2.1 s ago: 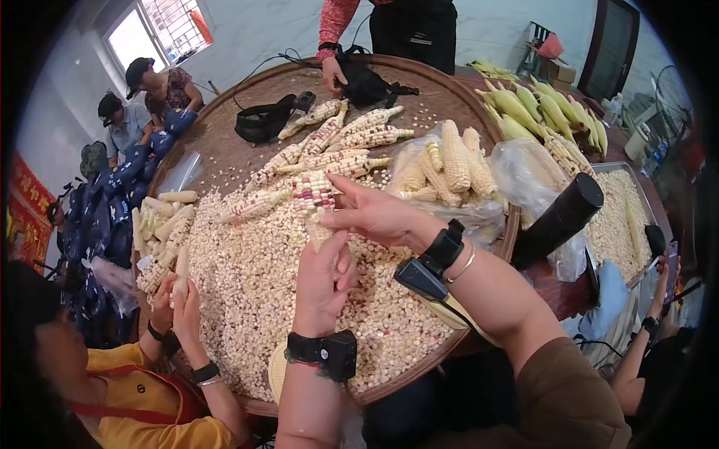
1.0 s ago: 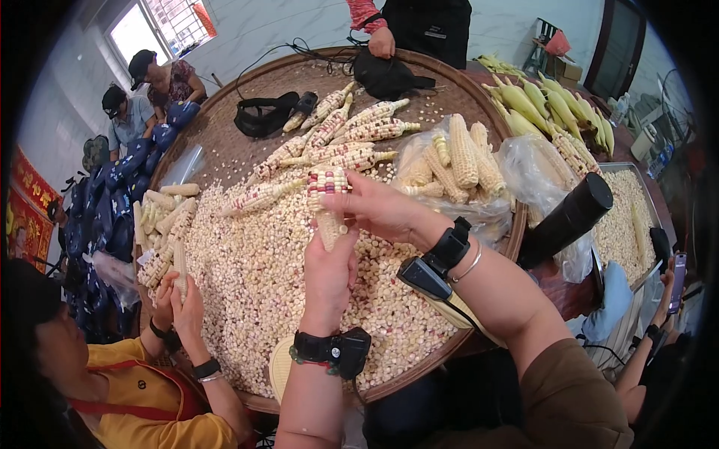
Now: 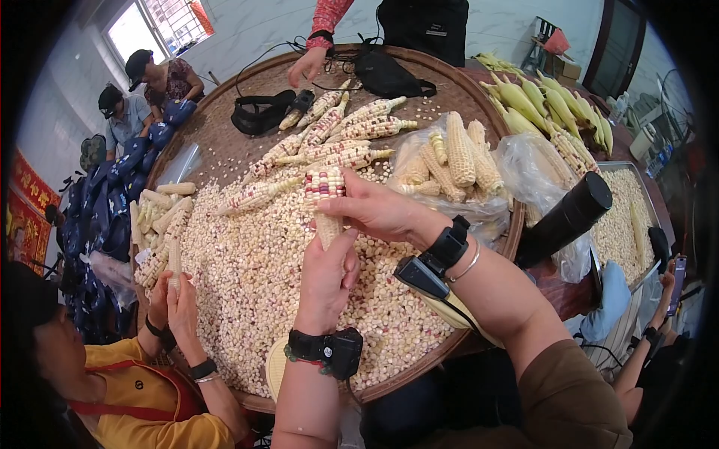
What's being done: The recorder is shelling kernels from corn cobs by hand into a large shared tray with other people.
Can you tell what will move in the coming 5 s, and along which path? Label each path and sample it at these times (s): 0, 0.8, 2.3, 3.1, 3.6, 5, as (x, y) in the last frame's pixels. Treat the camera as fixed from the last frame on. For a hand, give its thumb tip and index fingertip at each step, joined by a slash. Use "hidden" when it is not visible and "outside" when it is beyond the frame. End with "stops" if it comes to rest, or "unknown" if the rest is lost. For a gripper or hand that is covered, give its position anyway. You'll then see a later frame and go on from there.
left hand: (350, 231)/(348, 239) (350, 230)/(353, 229) (353, 232)/(342, 221) (350, 236)/(335, 222) (349, 236)/(332, 222) (350, 232)/(344, 221)
right hand: (322, 205)/(316, 187) (331, 215)/(318, 179) (323, 213)/(321, 183) (322, 209)/(330, 174) (322, 197)/(324, 173) (322, 204)/(321, 160)

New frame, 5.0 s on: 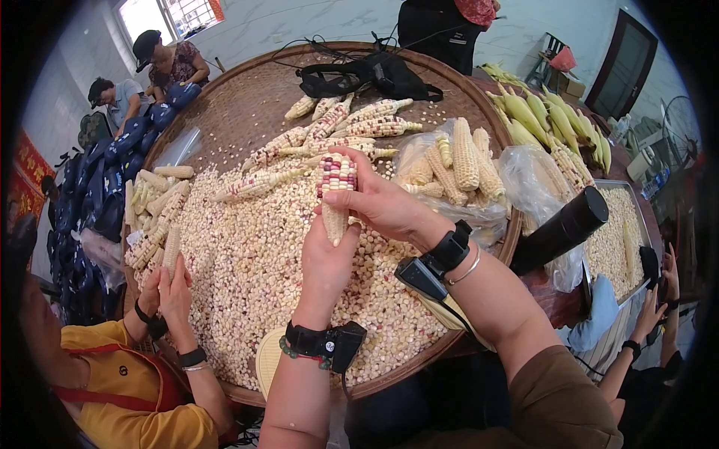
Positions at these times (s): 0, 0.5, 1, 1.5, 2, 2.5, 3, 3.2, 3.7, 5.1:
left hand: (352, 227)/(346, 215) (350, 225)/(340, 209) (353, 225)/(346, 215) (356, 223)/(350, 217) (351, 229)/(339, 218) (348, 232)/(329, 216) (350, 227)/(335, 207) (348, 228)/(327, 205) (377, 233)/(360, 212) (348, 217)/(348, 212)
right hand: (328, 196)/(330, 153) (330, 187)/(336, 154) (327, 196)/(326, 176) (328, 203)/(326, 167) (329, 200)/(333, 168) (325, 191)/(334, 174) (328, 200)/(332, 164) stops

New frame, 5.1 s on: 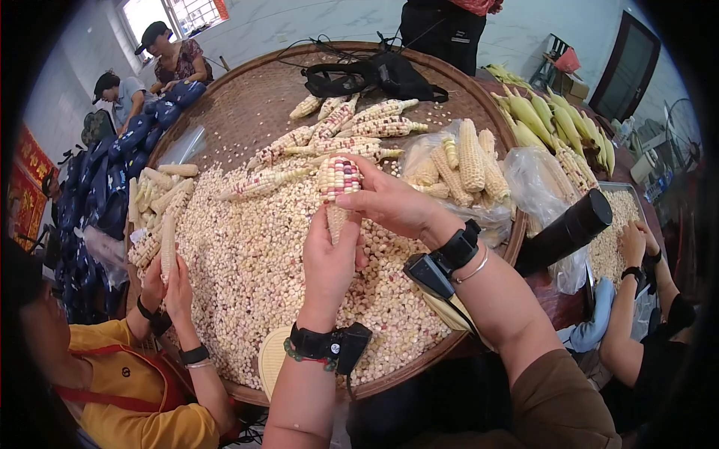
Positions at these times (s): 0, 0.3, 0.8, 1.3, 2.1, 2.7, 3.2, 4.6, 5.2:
left hand: (353, 217)/(353, 212) (352, 216)/(352, 214) (351, 220)/(333, 209) (356, 219)/(341, 210) (353, 218)/(345, 211) (357, 223)/(332, 211) (359, 224)/(338, 215) (355, 223)/(332, 214) (341, 210)/(358, 220)
right hand: (343, 205)/(334, 168) (335, 206)/(336, 160) (334, 195)/(336, 164) (335, 202)/(333, 163) (338, 216)/(325, 164) (329, 203)/(335, 158) (332, 214)/(331, 156) (333, 199)/(333, 161) (340, 174)/(331, 171)

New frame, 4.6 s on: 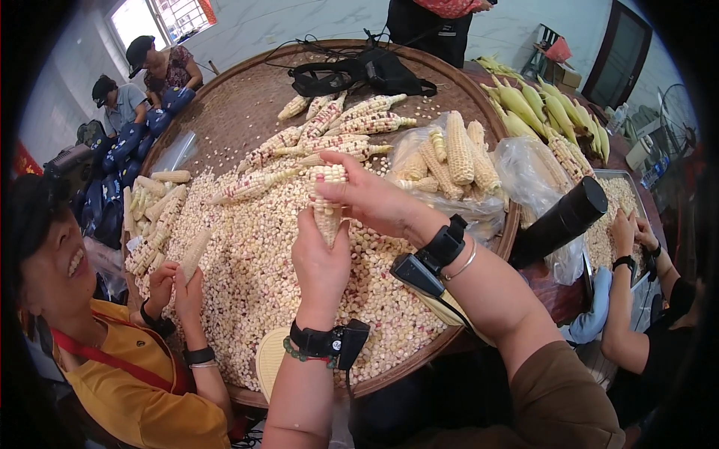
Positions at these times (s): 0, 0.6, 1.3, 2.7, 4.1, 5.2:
partly shelled purple and white corn cob: (328, 210) (333, 214) (336, 219) (338, 222) (331, 233) (338, 226)
left hand: (343, 222)/(320, 213) (328, 209)/(346, 218) (323, 206)/(347, 217) (318, 206)/(349, 219) (315, 209)/(337, 216) (318, 209)/(340, 218)
right hand: (318, 198)/(318, 161) (325, 173)/(316, 171) (323, 178)/(317, 178) (324, 172)/(319, 174) (305, 179)/(310, 177) (314, 180)/(313, 179)

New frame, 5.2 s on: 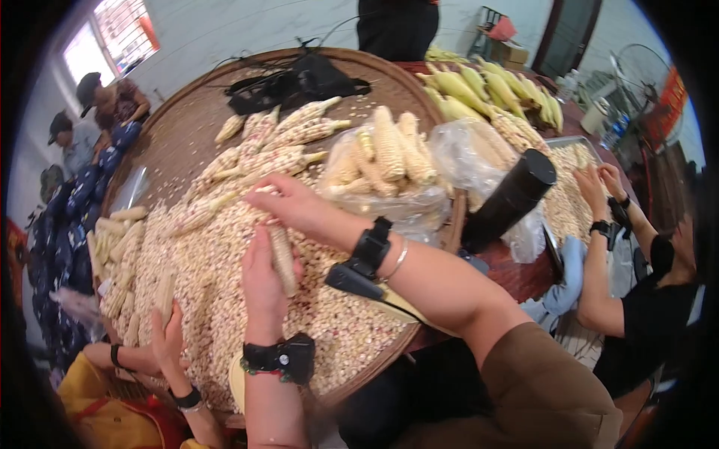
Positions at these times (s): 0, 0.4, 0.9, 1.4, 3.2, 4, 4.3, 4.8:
left hand: (255, 228)/(279, 233) (244, 227)/(280, 226) (262, 225)/(285, 232) (242, 230)/(281, 229) (258, 228)/(286, 242) (248, 234)/(266, 227) (242, 229)/(270, 230) (269, 228)/(289, 235)
right hand: (246, 201)/(248, 200) (257, 194)/(259, 198) (253, 202)/(254, 207) (260, 190)/(258, 202) (253, 196)/(258, 207) stops

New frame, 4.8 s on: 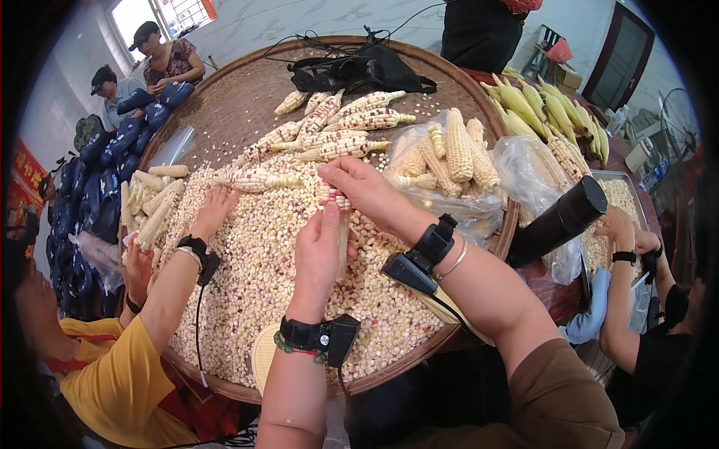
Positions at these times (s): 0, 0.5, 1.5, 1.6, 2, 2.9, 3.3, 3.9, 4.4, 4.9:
left hand: (331, 205)/(347, 216) (316, 201)/(347, 211) (316, 204)/(348, 219) (315, 202)/(347, 216) (325, 205)/(343, 214) (328, 202)/(345, 220) (320, 204)/(345, 216) (325, 200)/(346, 218) (328, 202)/(348, 221) (305, 203)/(342, 212)

